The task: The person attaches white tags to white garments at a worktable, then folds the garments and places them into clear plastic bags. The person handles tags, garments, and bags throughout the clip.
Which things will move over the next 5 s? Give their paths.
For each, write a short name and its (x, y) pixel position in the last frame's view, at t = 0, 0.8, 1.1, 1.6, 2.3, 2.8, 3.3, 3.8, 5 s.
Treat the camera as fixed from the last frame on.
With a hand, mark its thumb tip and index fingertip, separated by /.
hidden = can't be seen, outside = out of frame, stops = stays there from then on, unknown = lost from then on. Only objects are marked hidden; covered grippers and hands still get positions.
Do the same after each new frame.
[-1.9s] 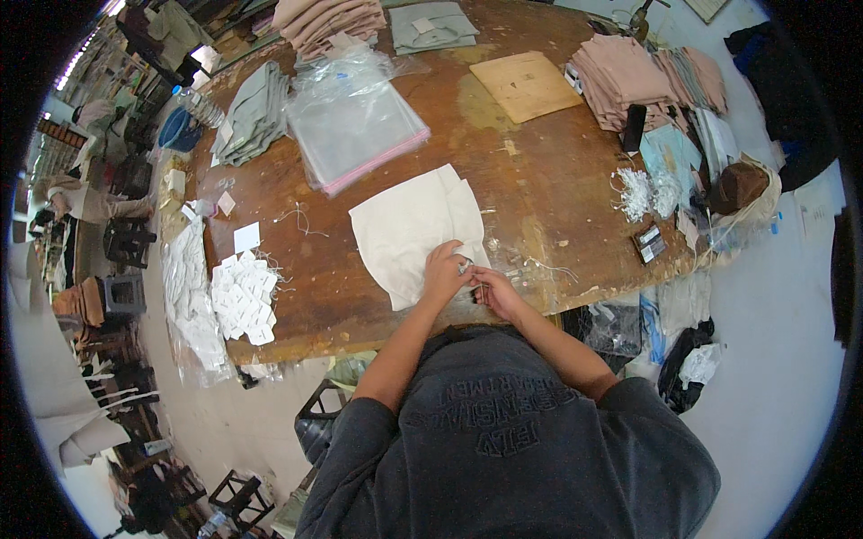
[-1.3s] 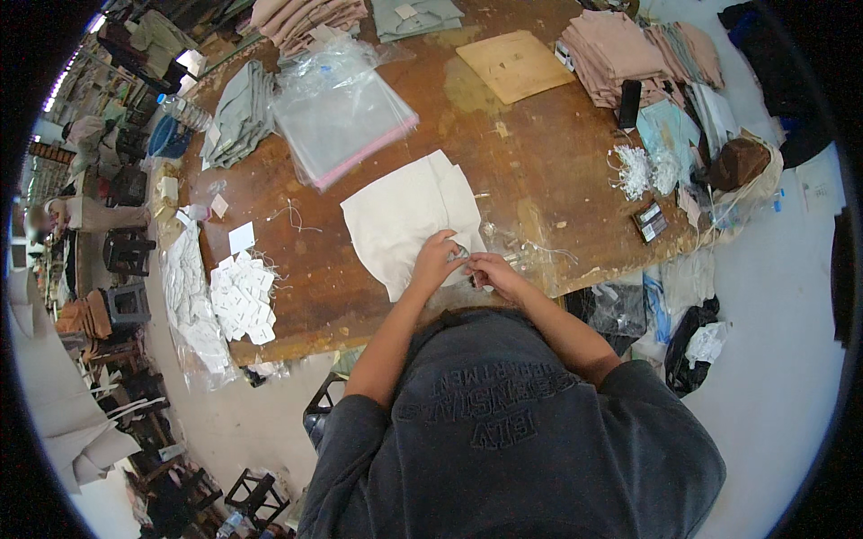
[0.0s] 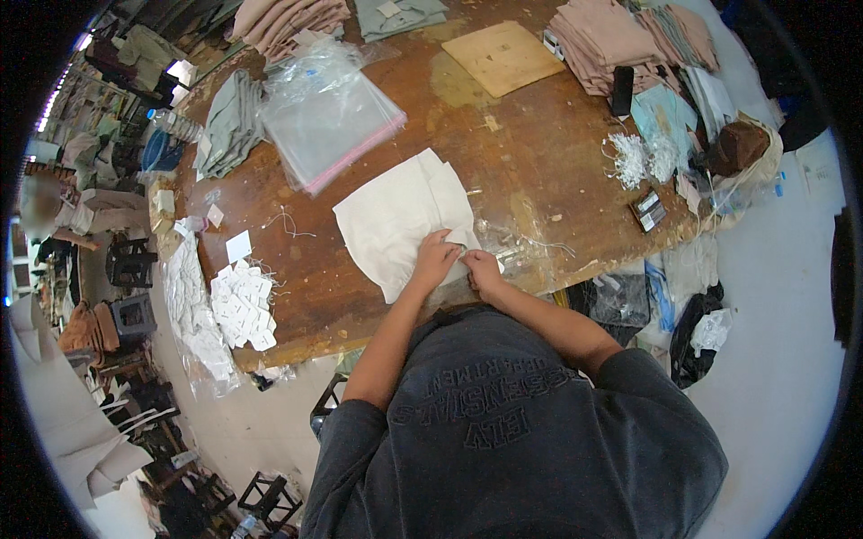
white hang tag: hidden hidden (472, 279) (477, 281) (474, 282) (482, 285) (451, 278) (438, 284) (468, 273)
left hand: (457, 251)/(457, 248) (453, 249)/(451, 243) (456, 251)/(453, 246) (458, 251)/(455, 246) (456, 250)/(455, 244) (459, 254)/(456, 251) (434, 221)/(432, 221) (441, 227)/(434, 216) (441, 243)/(434, 222)
right hand: (461, 257)/(459, 258) (459, 260)/(453, 253) (461, 256)/(459, 258) (465, 255)/(462, 255) (463, 253)/(460, 252) (471, 264)/(471, 257) (473, 296)/(467, 274) (451, 289)/(449, 276) (471, 273)/(471, 264)

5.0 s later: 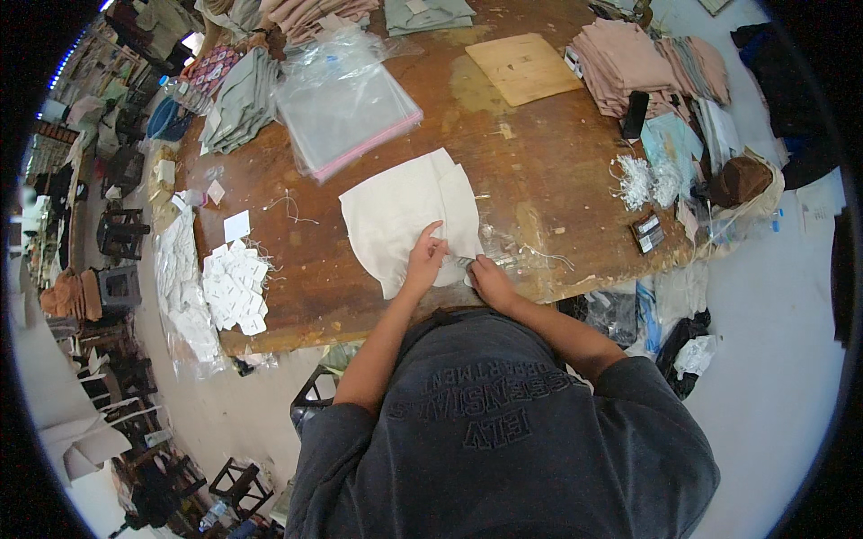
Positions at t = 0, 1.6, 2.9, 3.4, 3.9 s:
left hand: (445, 243)/(440, 222) (463, 260)/(457, 230) (458, 238)/(455, 217) (464, 246)/(457, 221) (463, 246)/(455, 221)
right hand: (470, 277)/(470, 267) (467, 257)/(461, 256) (458, 196)/(463, 194) (456, 193)/(463, 191) (466, 170)/(474, 173)

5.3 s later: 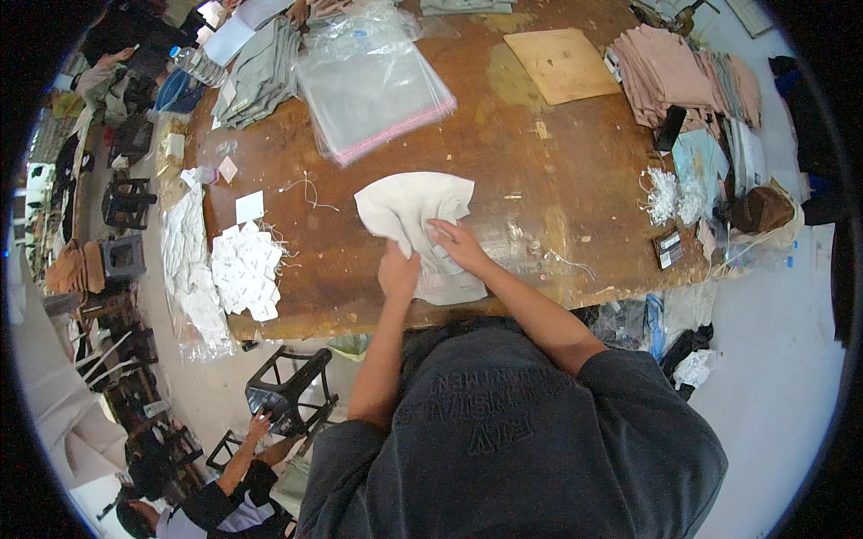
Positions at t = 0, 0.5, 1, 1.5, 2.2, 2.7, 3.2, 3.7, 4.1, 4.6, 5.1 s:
folded cream garment: (419, 229) (446, 227) (450, 228) (471, 246) (495, 264) (413, 343) (442, 301) (497, 280) (488, 260) (454, 266) (456, 250)
clear plastic bag: hidden (375, 99) (376, 112) (359, 261) (372, 261) (363, 365) (381, 320) (435, 276) (441, 276) (451, 270) (451, 257)
left hand: (424, 257)/(406, 245) (363, 151)/(360, 144) (368, 170)/(362, 170) (451, 303)/(438, 286) (427, 260)/(427, 240) (421, 357)/(408, 338) (455, 311)/(446, 295) (465, 282)/(452, 270) (502, 281)/(496, 258) (520, 280)/(516, 258) (484, 297)/(465, 283)
right hand: (431, 240)/(436, 212) (448, 227)/(449, 224) (452, 227)/(453, 226) (472, 244)/(471, 235) (497, 280)/(495, 266) (418, 345)/(402, 333) (443, 313)/(429, 297) (485, 287)/(474, 271) (481, 245)/(472, 236) (461, 261)/(446, 245) (486, 297)/(464, 281)

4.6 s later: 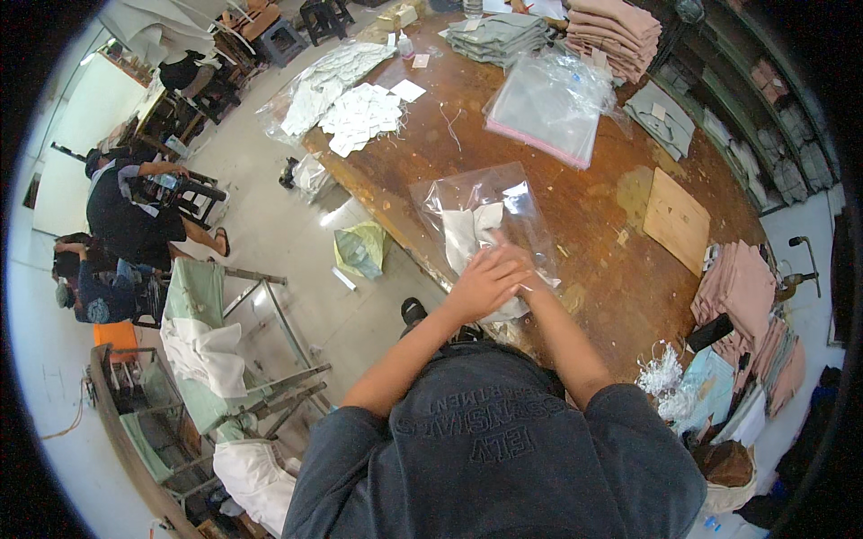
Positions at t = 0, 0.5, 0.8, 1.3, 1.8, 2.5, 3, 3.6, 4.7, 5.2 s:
folded cream garment: (481, 253) (492, 250) (483, 229) (479, 227) (485, 230) (482, 227) (478, 225) (477, 224) (520, 225) (511, 218)
clear plastic bag: (483, 236) (486, 242) (482, 234) (480, 236) (486, 240) (484, 238) (480, 234) (481, 234) (517, 235) (511, 229)
left hand: (516, 294)/(529, 276) (477, 292)/(476, 269) (473, 294)/(469, 270) (468, 286)/(461, 267) (463, 288)/(453, 268) (454, 262)/(437, 255) (449, 258)/(436, 255) (448, 258)/(434, 254) (505, 246)/(497, 222) (471, 284)/(451, 249)
right hand: (489, 254)/(491, 236) (475, 302)/(474, 275) (487, 273)/(481, 247) (521, 271)/(514, 254) (512, 285)/(514, 259) (515, 268)/(511, 246) (509, 248)/(510, 243) (516, 263)/(511, 254) (494, 297)/(491, 295) (521, 286)/(532, 274)

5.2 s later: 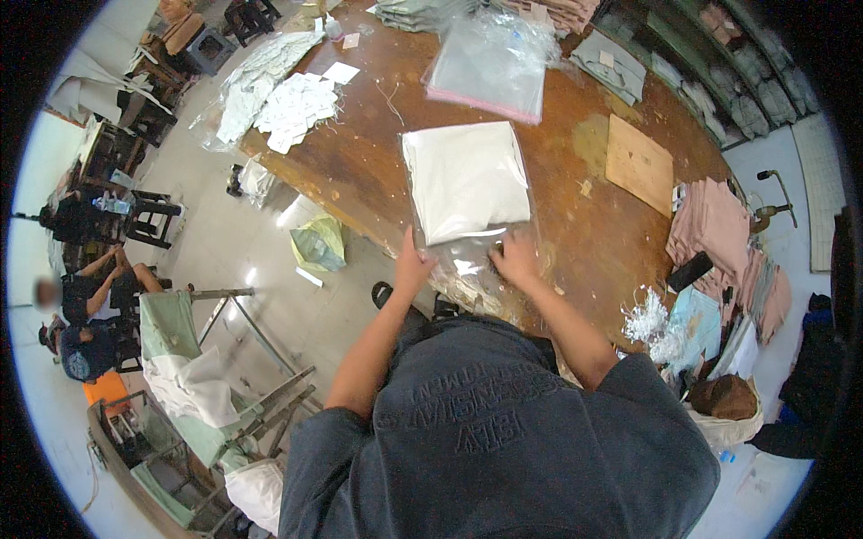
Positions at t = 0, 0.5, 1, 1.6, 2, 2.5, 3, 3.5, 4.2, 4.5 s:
folded cream garment: (467, 181) (467, 181) (467, 181) (467, 181) (467, 181) (459, 210) (451, 228) (304, 248) (254, 263) (254, 263)
clear plastic bag: (469, 197) (469, 196) (465, 196) (445, 197) (443, 202) (450, 211) (449, 228) (305, 251) (254, 263) (254, 263)
left hand: (437, 260)/(410, 228) (426, 255)/(438, 265) (422, 249)/(427, 262) (382, 214)/(390, 219) (364, 213)/(374, 200) (379, 230)/(373, 222) (394, 262)/(396, 264) (307, 424)/(315, 411) (349, 489)/(350, 479) (345, 482)/(346, 473)
right hand: (489, 253)/(498, 239) (435, 275)/(438, 269) (421, 274)/(423, 264) (447, 347)/(450, 345) (476, 332)/(480, 312) (492, 271)/(493, 278) (434, 283)/(418, 251) (267, 256)/(268, 246) (303, 463)/(290, 451) (271, 451)/(255, 442)

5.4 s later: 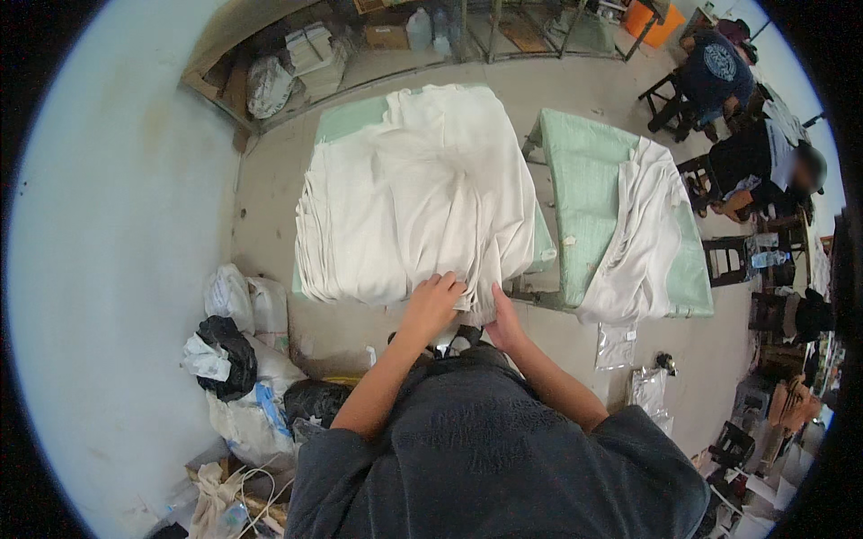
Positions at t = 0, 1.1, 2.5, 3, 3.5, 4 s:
unfolded white trousers: (479, 209) (437, 189) (436, 279) (437, 273) (436, 255) (441, 232)
left hand: (453, 307)/(461, 285) (421, 298)/(417, 273) (409, 393)/(411, 363) (405, 396)/(404, 367) (424, 350)/(419, 334) (399, 325)/(403, 307)
right hand: (491, 285)/(475, 283) (443, 246)/(443, 231) (429, 313)/(423, 290) (436, 330)/(444, 292) (452, 351)/(438, 325) (492, 299)/(476, 298)

